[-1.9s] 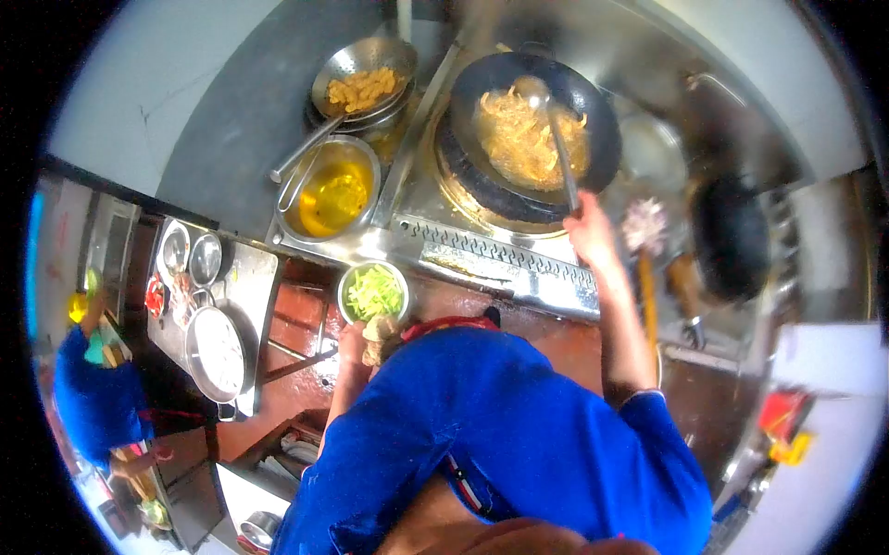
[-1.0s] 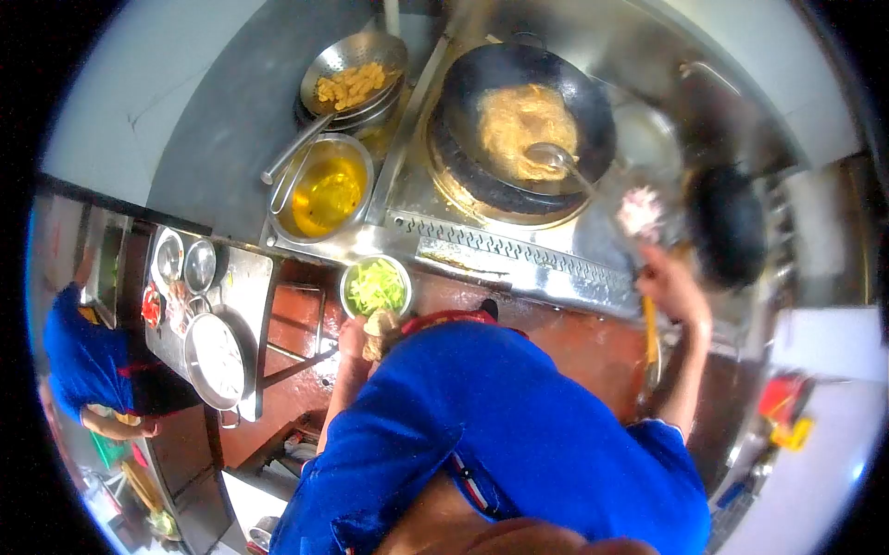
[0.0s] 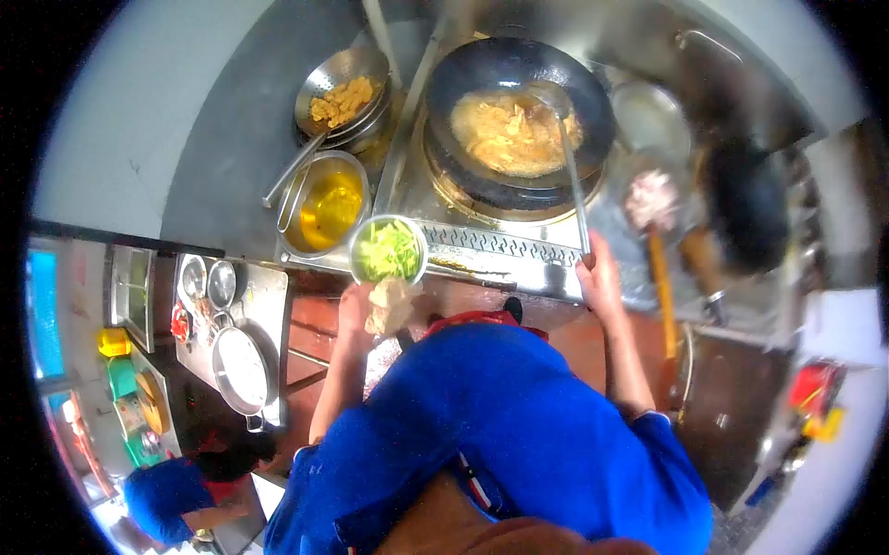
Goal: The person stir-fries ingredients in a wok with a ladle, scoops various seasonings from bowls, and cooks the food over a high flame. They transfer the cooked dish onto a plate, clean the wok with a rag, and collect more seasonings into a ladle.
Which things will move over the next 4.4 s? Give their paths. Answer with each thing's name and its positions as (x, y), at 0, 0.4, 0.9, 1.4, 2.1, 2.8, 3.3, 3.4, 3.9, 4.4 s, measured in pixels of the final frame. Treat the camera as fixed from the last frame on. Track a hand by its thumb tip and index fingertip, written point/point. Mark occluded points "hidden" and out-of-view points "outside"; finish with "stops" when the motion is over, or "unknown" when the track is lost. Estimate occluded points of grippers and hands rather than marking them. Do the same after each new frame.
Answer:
long steel ladle: (569, 164) (599, 193) (597, 194) (592, 212) (584, 212) (593, 209) (602, 192) (616, 167) (564, 63) (548, 57)
black wok: (520, 114) (520, 114) (520, 114) (520, 114) (520, 114) (520, 114) (520, 114) (520, 114) (522, 119) (499, 121)
beige rag: (389, 305) (413, 202) (468, 70) (335, 300) (306, 316) (390, 277) (544, 209) (555, 209) (546, 214) (478, 214)
small steel bowl: (389, 251) (416, 149) (489, 54) (321, 243) (217, 287) stops
green vegetable strips: (388, 251) (426, 145) (521, 114) hidden hidden hidden hidden hidden hidden hidden
pale fried food slices: (515, 133) (515, 133) (515, 133) (515, 133) (515, 133) (515, 133) (515, 133) (515, 133) (519, 127) (493, 121)
left hand: (373, 287)/(385, 285) (403, 171)/(411, 168) (477, 80)/(462, 72) (305, 288)/(312, 279) (271, 318)/(288, 300) (377, 263)/(397, 245) (516, 193)/(537, 192) (532, 187)/(551, 188) (528, 190)/(531, 188) (470, 185)/(470, 180)
right hand: (579, 264)/(588, 233) (588, 282)/(604, 258) (589, 290)/(605, 263) (581, 292)/(597, 267) (567, 296)/(584, 274) (590, 302)/(603, 278) (617, 293)/(625, 269) (630, 266)/(637, 242) (619, 96)/(613, 84) (608, 92)/(599, 78)

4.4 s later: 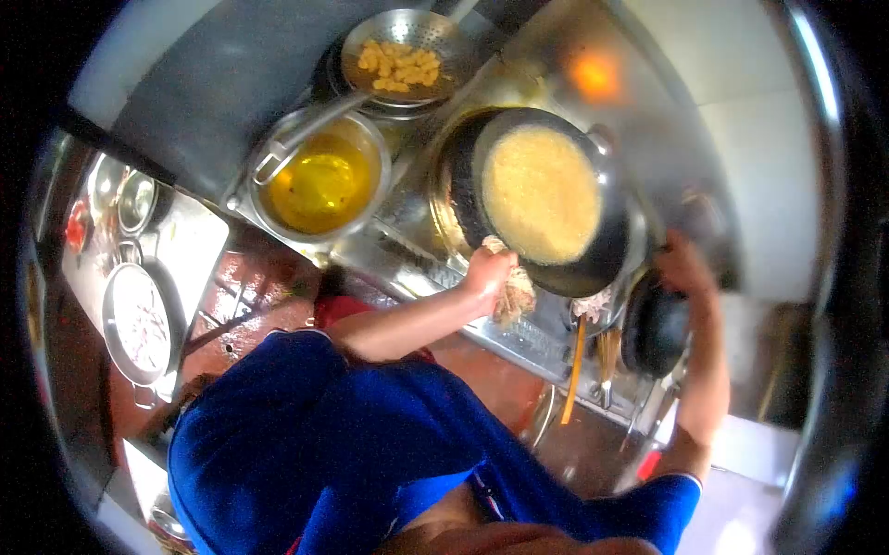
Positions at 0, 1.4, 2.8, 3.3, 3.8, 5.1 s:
long steel ladle: (636, 194) (597, 46) outside outside (647, 40) (641, 281)
black wok: (551, 201) (497, 97) (507, 56) (522, 65) (560, 124) (549, 193)
beige rag: (510, 289) (403, 184) (378, 155) (402, 161) (446, 214) (514, 278)
pale fried food slices: (542, 194) (453, 85) (425, 66) (407, 62) (401, 57) (401, 57)
left hand: (515, 259)/(517, 254) (406, 128)/(422, 132) (373, 102)/(389, 99) (397, 112)/(412, 111) (445, 165)/(470, 179) (520, 255)/(524, 260)
right hand: (661, 258)/(657, 237) (677, 105)/(662, 75) (674, 9)/outside (705, 7)/outside (745, 121)/(719, 80) (621, 348)/(626, 323)

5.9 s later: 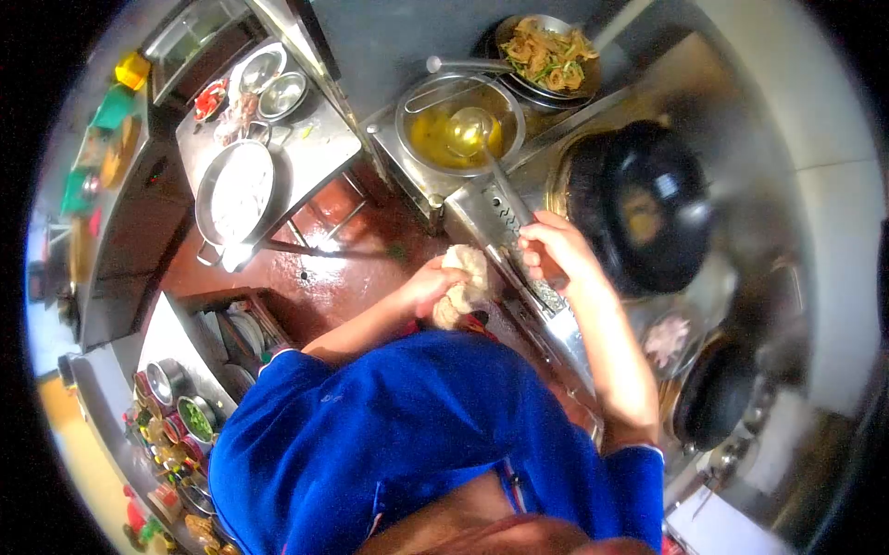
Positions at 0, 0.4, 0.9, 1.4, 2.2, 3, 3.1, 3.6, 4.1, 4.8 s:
long steel ladle: (500, 183) (557, 200) (684, 294) (648, 181) (594, 412) outside outside outside outside outside
black wok: (656, 205) (656, 205) (656, 205) (659, 213) (606, 248) (651, 263) stops
beige rag: (461, 284) (466, 271) (603, 273) (614, 280) (507, 318) outside outside outside outside outside
chopped ginger and garlic: hidden hidden hidden hidden hidden hidden hidden (278, 515) (258, 529) (273, 542)
left hand: (470, 277)/(477, 264) (478, 255)/(485, 255) (618, 248)/(622, 265) (618, 259)/(620, 267) (526, 313)/(529, 324) outside outside outside outside outside
right hand: (524, 232)/(525, 225) (598, 306)/(570, 278) (635, 346)/(649, 333) (622, 245)/(628, 228) (500, 439)/(530, 414) (318, 552)/(324, 554) (287, 536)/(288, 535) (280, 505)/(282, 507) (266, 525)/(265, 525) (257, 476)/(258, 473)

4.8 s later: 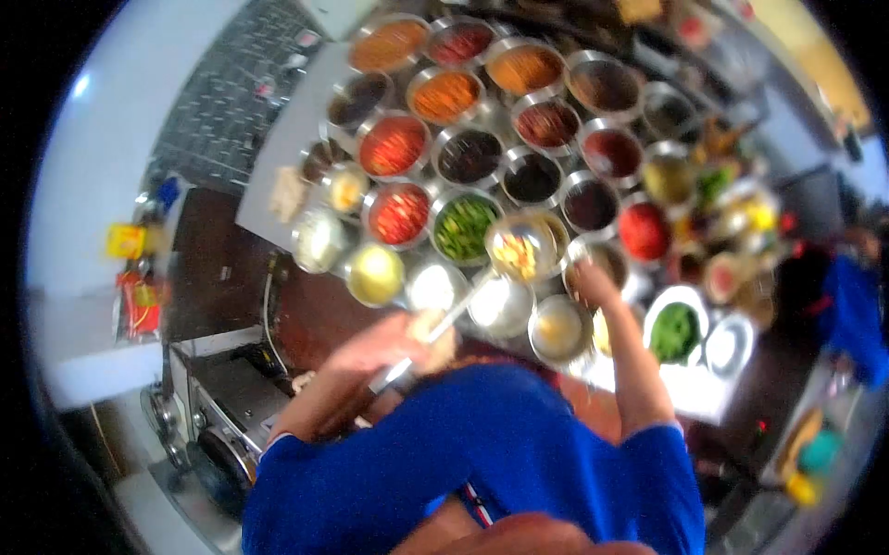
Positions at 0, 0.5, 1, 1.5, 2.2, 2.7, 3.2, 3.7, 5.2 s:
long steel ladle: (461, 308) (443, 323) (414, 325) (324, 341) (333, 327) (352, 397) (338, 536) outside (625, 149)
beige rag: (432, 340) (425, 351) (398, 352) (319, 378) (332, 351) (366, 421) (352, 528) outside (387, 462)
chopped ginger and garlic: (515, 254) (517, 240) (513, 235) (404, 266) (429, 233) (383, 259) (300, 467) outside outside
chopped fresh red chilies: hidden hidden hidden (427, 214) (403, 201) (370, 265) (298, 479) outside outside
left hand: (431, 357)/(448, 335) (426, 370)/(438, 345) (395, 370)/(410, 345) (320, 392)/(328, 368) (334, 366)/(342, 347) (366, 425)/(366, 406) (345, 528)/(343, 523) outside (376, 459)/(376, 452)
right hand: (577, 275)/(578, 271) (579, 270)/(580, 266) (474, 224)/(476, 205) (407, 221)/(398, 208) (347, 241)/(347, 227) (339, 331)/(340, 325) (370, 537)/(371, 535) (382, 554)/outside (617, 212)/(617, 210)

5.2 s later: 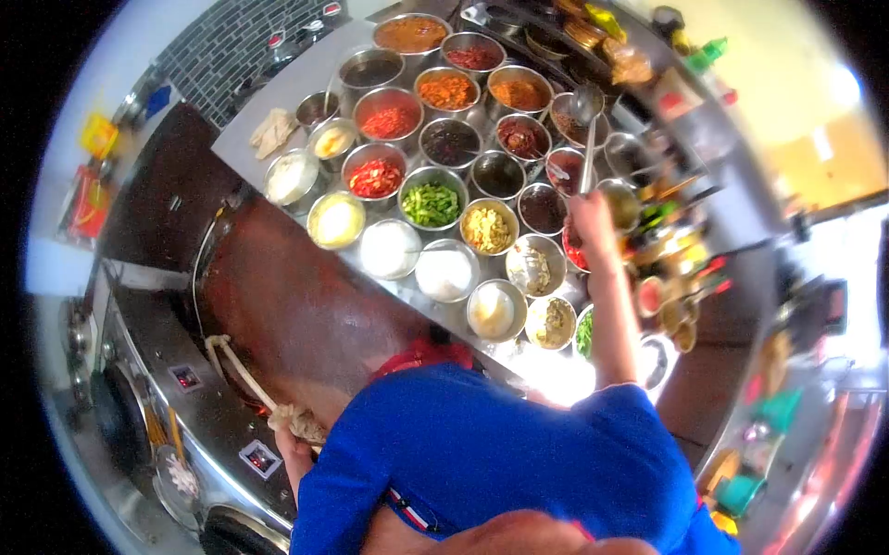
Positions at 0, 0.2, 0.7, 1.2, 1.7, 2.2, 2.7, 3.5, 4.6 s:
long steel ladle: (589, 153) (597, 152) (601, 152) (563, 114) (467, 64) (167, 301) outside outside (483, 60)
beige rag: (297, 422) (305, 411) (310, 414) (305, 418) (311, 434) (318, 452) (438, 487) hidden (283, 400)
scoop of brown spice: hidden hidden (579, 119) (554, 68) (445, 32) (123, 314) outside hidden hidden
left hand: (287, 416)/(287, 409) (297, 406)/(300, 402) (303, 407)/(309, 406) (303, 412)/(307, 414) (297, 418)/(304, 424) (310, 445)/(307, 442) (425, 493)/(425, 492) (404, 502)/(404, 499) (279, 393)/(281, 396)
right hand: (571, 200)/(571, 200) (596, 180)/(596, 188) (611, 171)/(610, 175) (574, 159)/(571, 166) (479, 91)/(479, 97) (222, 308)/(220, 294) (220, 525)/(211, 535) (242, 552)/outside (510, 106)/(506, 79)

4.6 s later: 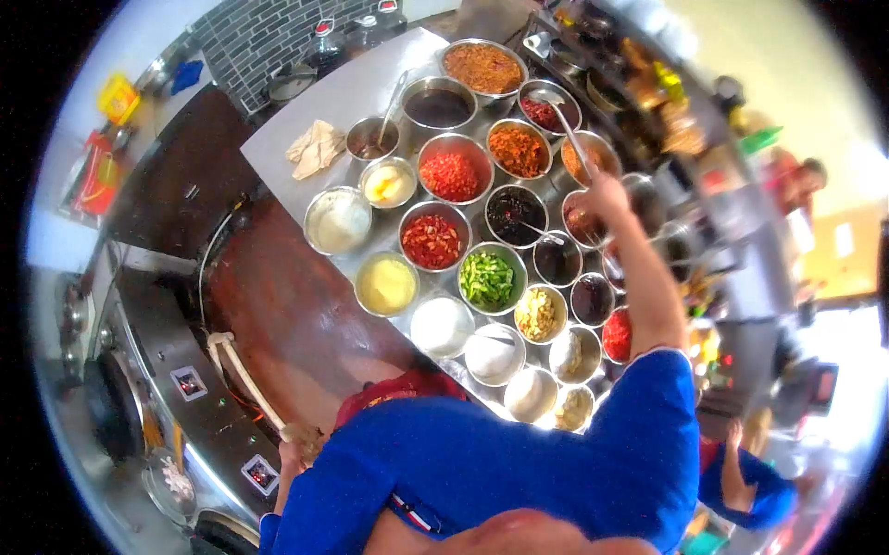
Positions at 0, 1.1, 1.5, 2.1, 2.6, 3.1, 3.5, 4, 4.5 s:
long steel ladle: (571, 136) (561, 128) (571, 136) (202, 372) outside outside outside outside outside
black wok: (222, 538) (222, 538) (222, 538) (222, 538) (222, 538) (222, 538) outside outside outside
beige rag: (301, 438) hidden hidden (345, 505) (389, 554) outside outside outside (313, 545)
scoop of dried red chilies: (542, 112) (540, 101) (556, 107) (136, 353) outside outside outside outside outside
left hand: (299, 433)/(298, 433) (309, 428)/(306, 426) (314, 440)/(313, 435) (331, 497)/(332, 493) outside/(378, 553) outside outside outside outside/(311, 545)
right hand: (588, 195)/(590, 163) (586, 142)/(583, 147) (589, 160)/(585, 166) (263, 396)/(253, 388) outside outside outside outside outside

